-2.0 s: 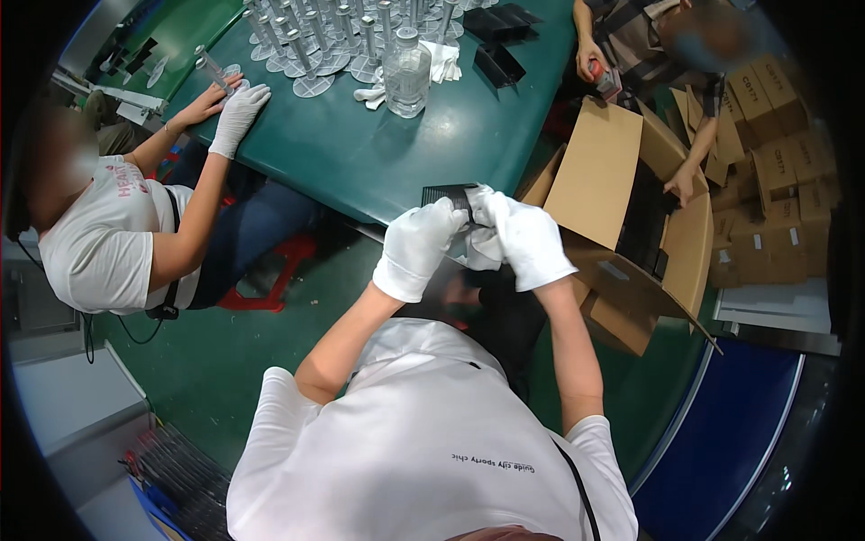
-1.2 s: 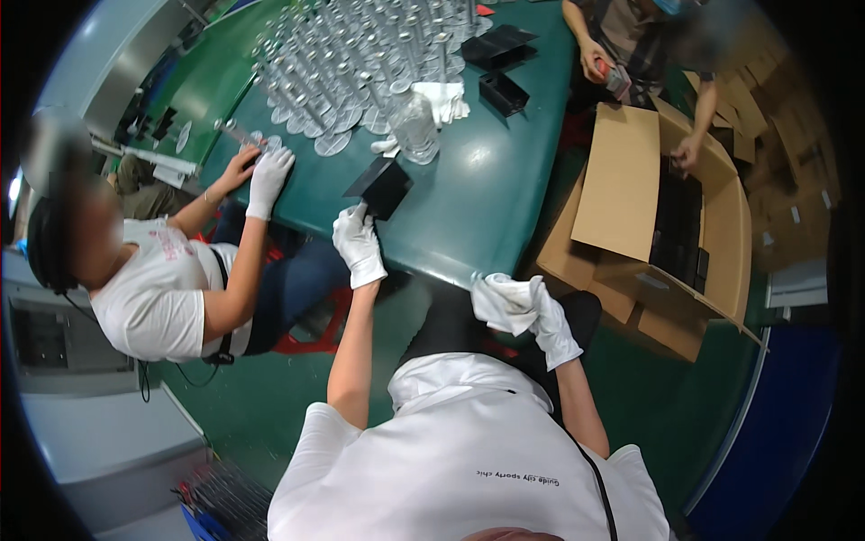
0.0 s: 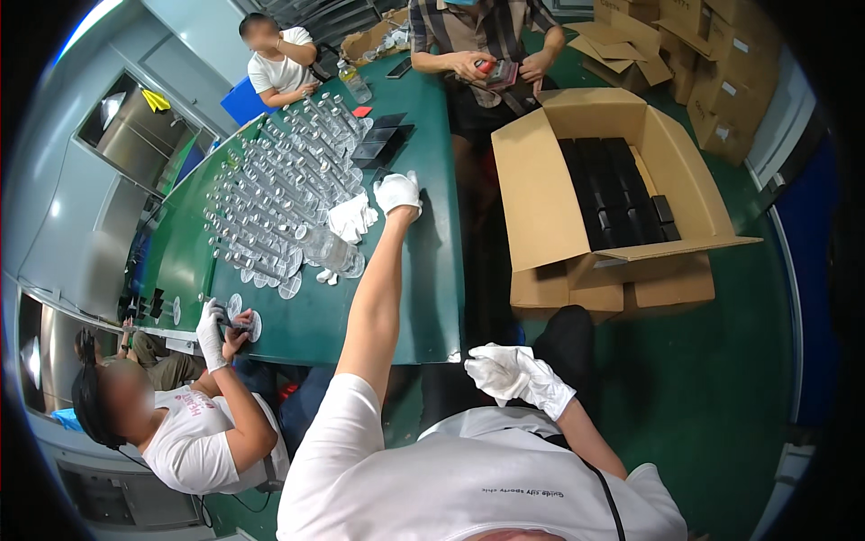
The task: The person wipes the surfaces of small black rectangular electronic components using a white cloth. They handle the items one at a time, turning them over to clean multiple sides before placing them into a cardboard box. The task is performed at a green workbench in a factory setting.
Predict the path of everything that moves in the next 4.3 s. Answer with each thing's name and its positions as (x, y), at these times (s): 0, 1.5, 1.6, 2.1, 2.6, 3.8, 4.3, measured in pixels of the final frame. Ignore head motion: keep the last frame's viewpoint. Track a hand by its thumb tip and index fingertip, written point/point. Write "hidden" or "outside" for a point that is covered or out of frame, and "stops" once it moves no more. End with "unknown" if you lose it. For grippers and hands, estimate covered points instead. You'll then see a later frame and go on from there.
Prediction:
white wiping cloth: (497, 372) (497, 348) (499, 310) (415, 330) (399, 291) (464, 377) (443, 333)
black rectangular component: (383, 180) (422, 305) (422, 305) (410, 296) (413, 332) (387, 321) (376, 316)
left hand: (417, 173)/(401, 185) (391, 343)/(400, 329) (429, 345)/(427, 337) (388, 319)/(406, 304) (403, 329)/(412, 313) (379, 333)/(401, 342) (374, 334)/(394, 319)
right hand: (522, 350)/(485, 352) (519, 318)/(509, 318) (520, 294)/(514, 291) (412, 362)/(402, 335) (421, 317)/(405, 292) (481, 357)/(475, 329) (449, 343)/(445, 332)

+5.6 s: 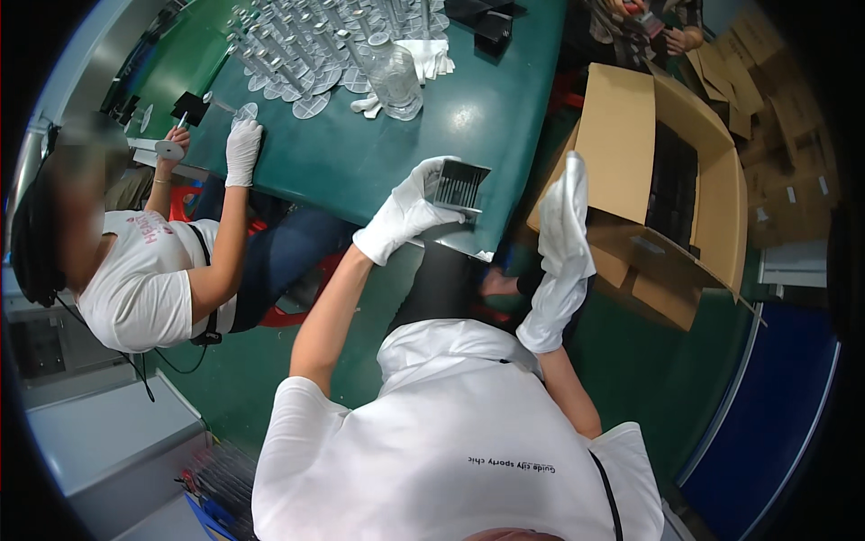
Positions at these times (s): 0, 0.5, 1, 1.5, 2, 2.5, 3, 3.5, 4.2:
white wiping cloth: (565, 216) (457, 267) (505, 252) (530, 269) (554, 180) (478, 194) (557, 191) (501, 185) (453, 222)
black rectangular component: (458, 187) (441, 201) (364, 139) (364, 139) hidden hidden hidden hidden hidden
black rectangular component: (492, 35) (492, 35) (492, 35) (492, 30) (481, 165) (485, 162) (481, 189) (475, 221) (489, 205)
left hand: (464, 224)/(456, 163) (436, 212)/(448, 171) (433, 147)/(444, 118) (481, 28)/(478, 41) (468, 189)/(470, 195) (452, 186)/(469, 183) (466, 221)/(463, 217) (455, 247)/(454, 249) (455, 256)/(460, 238)
right hand: (565, 252)/(553, 233) (499, 254)/(485, 245) (551, 231)/(520, 226) (570, 253)/(538, 239) (549, 190)/(547, 183) (489, 219)/(480, 188) (552, 220)/(541, 216) (496, 212)/(495, 183) (413, 266)/(408, 254)

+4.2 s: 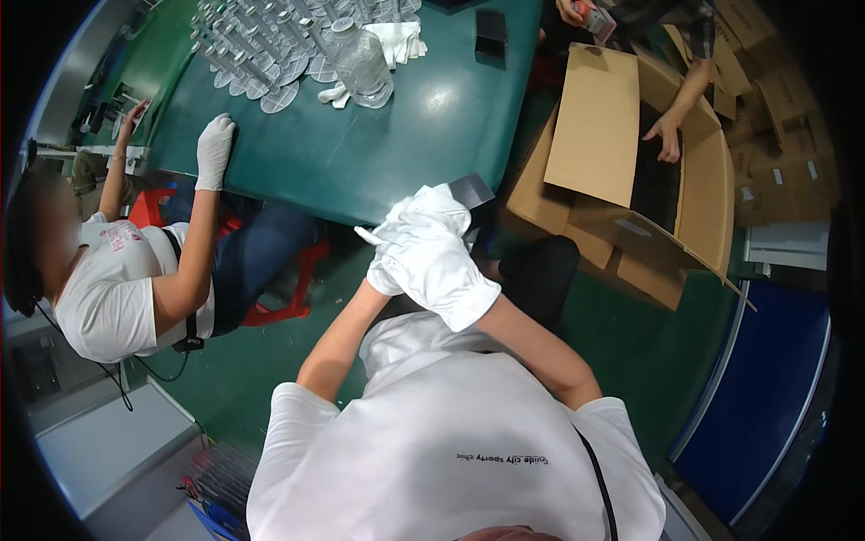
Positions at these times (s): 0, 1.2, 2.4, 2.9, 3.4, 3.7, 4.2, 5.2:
white wiping cloth: (430, 214) (485, 203) (480, 239) (486, 270) (544, 215) (497, 127) (459, 251) (475, 200)
black rectangular component: (468, 193) (433, 184) (326, 136) stops
black rectangular component: (491, 32) (491, 32) (491, 32) (491, 32) (493, 78) (462, 186) stops
left hand: (434, 248)/(438, 228) (436, 206)/(427, 196) (334, 164)/(316, 161) (479, 73)/(487, 72) (467, 85)/(475, 80) (435, 184)/(456, 173) (434, 195)/(458, 185) (465, 231)/(464, 220)
right hand: (389, 262)/(383, 250) (509, 204)/(500, 187) (498, 235)/(501, 219) (519, 247)/(480, 235) (571, 214)/(550, 202) (481, 158)/(483, 128) (469, 278)/(463, 242) (432, 244)/(429, 210)

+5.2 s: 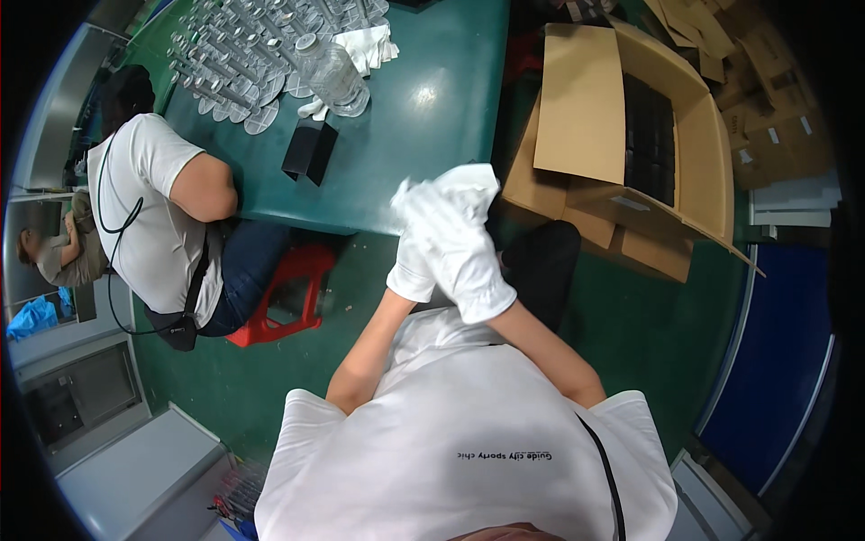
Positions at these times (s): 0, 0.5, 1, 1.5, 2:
white wiping cloth: (457, 193) (538, 143) (427, 201) (498, 266) (480, 258)
black rectangular component: (444, 188) (443, 191) (451, 167) (342, 157) (321, 157)
left hand: (454, 226)/(452, 214) (453, 220)/(453, 208) (448, 227)/(446, 202) (353, 181)/(346, 168) (398, 146)/(402, 129)
right hand: (420, 242)/(413, 209) (506, 179)/(507, 155) (397, 251)/(385, 222) (539, 241)/(514, 239) (520, 229)/(479, 234)

